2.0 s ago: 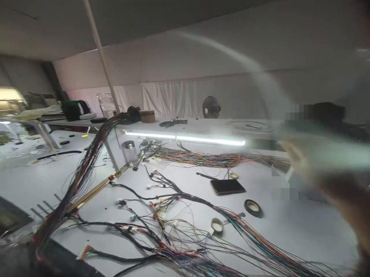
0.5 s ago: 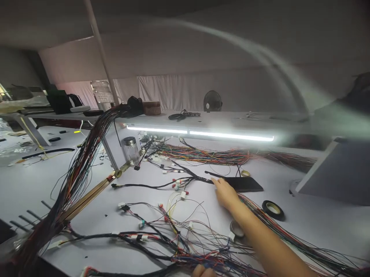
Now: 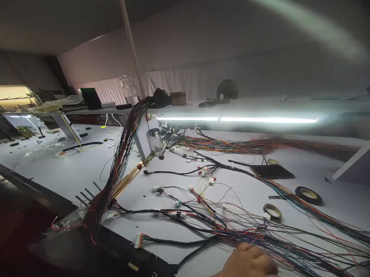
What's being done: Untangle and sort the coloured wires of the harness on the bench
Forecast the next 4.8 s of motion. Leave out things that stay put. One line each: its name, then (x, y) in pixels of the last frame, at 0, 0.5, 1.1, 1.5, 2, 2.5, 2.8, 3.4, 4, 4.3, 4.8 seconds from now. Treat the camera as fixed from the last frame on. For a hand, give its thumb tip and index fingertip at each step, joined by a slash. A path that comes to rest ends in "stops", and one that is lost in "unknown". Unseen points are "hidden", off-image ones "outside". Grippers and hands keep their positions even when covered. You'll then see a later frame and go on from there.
multicoloured wire harness with several black branches: (237, 239) (240, 233) (249, 223) (253, 219) (253, 217) (265, 213) (274, 202) (273, 216) (261, 218) (269, 212) (268, 220)
small tape roll with pale core: (272, 212) (272, 212) (271, 206) (278, 203) (288, 198) stops
left hand: outside outside outside outside/(273, 274) (218, 249)/(211, 218) (237, 217)/(240, 212) (234, 203)/(234, 205) (232, 225)/(232, 219) (237, 226)/(233, 220) (234, 224)/(232, 220) (234, 223)/(232, 219)

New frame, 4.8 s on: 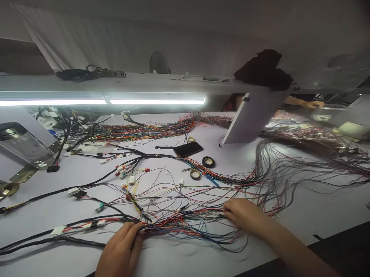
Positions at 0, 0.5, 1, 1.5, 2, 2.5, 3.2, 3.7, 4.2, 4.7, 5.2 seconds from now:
multicoloured wire harness with several black branches: (161, 227) (159, 228) (158, 227) (158, 228) (156, 229) (149, 226) (143, 232) (147, 233) (151, 234) (145, 237) (146, 230)
left hand: (142, 234)/(144, 226) (139, 235)/(143, 228) (139, 232)/(143, 227) (135, 234)/(141, 226) (132, 234)/(135, 231) (123, 234)/(128, 233) (124, 245)/(123, 247) (122, 244)/(129, 231) (128, 253)/(134, 245) (124, 239)/(127, 234) (118, 238)/(121, 236)
right hand: (229, 213)/(229, 218) (249, 210)/(241, 213) (224, 215)/(228, 219) (231, 219)/(222, 218) (227, 215)/(221, 218) (229, 211)/(229, 217) (223, 228)/(221, 231) (212, 244)/(203, 243) (217, 251)/(212, 255) (214, 245)/(206, 239) (208, 231)/(204, 229)

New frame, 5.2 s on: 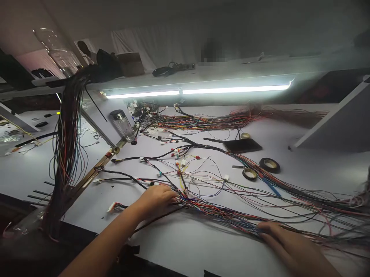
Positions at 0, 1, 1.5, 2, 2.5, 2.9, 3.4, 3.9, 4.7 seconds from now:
multicoloured wire harness with several black branches: (197, 205) (194, 203) (199, 207) (197, 214) (202, 212) (197, 211) (199, 204) (197, 209) (194, 206)
left hand: (176, 200)/(178, 200) (186, 201)/(186, 200) (184, 213)/(187, 215) (182, 221)/(183, 223) (184, 221)/(190, 219) (186, 216)/(191, 220) (192, 205)/(198, 202) (190, 207)/(190, 212) (190, 206)/(194, 209)
right hand: (263, 234)/(257, 230) (199, 204)/(191, 200) (200, 201)/(194, 191) (210, 230)/(197, 223) (222, 219)/(209, 214) (204, 224)/(198, 219) (205, 208)/(201, 208) (205, 213)/(203, 214) (194, 208)/(194, 208)

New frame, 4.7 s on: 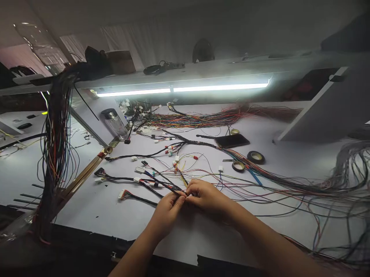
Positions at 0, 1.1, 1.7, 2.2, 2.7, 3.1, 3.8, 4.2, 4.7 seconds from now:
multicoloured wire harness with several black branches: (187, 198) (191, 205) (187, 199) (192, 206) (192, 206) (189, 201) (189, 199) (190, 198) (186, 200)
small scrap of black tape: hidden hidden hidden hidden (143, 231) (102, 232) hidden hidden hidden
left hand: (184, 197)/(187, 199) (182, 205)/(184, 208) (174, 192)/(178, 195) (149, 246)/(159, 236) (125, 230)/(133, 216) (96, 242)/(106, 235) (85, 244)/(78, 263) (86, 229)/(87, 234) (162, 202)/(162, 198)
right hand: (187, 199)/(187, 198) (191, 216)/(188, 215) unknown

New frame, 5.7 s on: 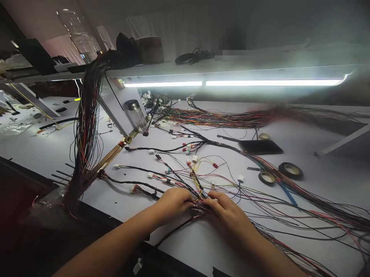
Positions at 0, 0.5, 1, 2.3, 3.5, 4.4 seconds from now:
multicoloured wire harness with several black branches: (200, 204) (203, 204) (202, 203) (205, 206) (210, 206) (212, 212)
left hand: (191, 203)/(191, 207) (193, 205)/(192, 204) (193, 205)/(194, 205) (197, 213)/(200, 196) (206, 212)/(207, 210) (204, 218)/(204, 222)
right hand: (212, 211)/(204, 202) (211, 191)/(208, 194) (199, 179)/(202, 185) (213, 216)/(215, 214) (235, 221)/(219, 211) (223, 210)/(216, 206)

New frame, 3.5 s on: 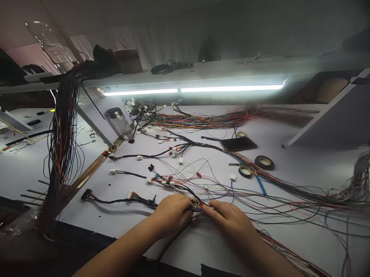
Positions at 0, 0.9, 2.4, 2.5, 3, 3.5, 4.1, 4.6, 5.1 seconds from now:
multicoloured wire harness with several black branches: (198, 205) (200, 212) (189, 205) (188, 204) (193, 205) (199, 205) (198, 208) (196, 212) (215, 220)
left hand: (191, 211)/(193, 209) (190, 218)/(191, 222) (182, 198)/(185, 196) (181, 196)/(186, 195) (173, 189)/(175, 186) (193, 197)/(194, 194) (190, 191)/(188, 192) (180, 205)/(180, 207) (196, 214)/(202, 213)
right hand: (218, 215)/(204, 208) (206, 207)/(200, 204) (191, 202)/(193, 200) (190, 201)/(191, 201) (194, 197)/(191, 193) (199, 194)/(195, 192) (200, 194)/(196, 189) (212, 196)/(208, 189) (262, 231)/(255, 232)

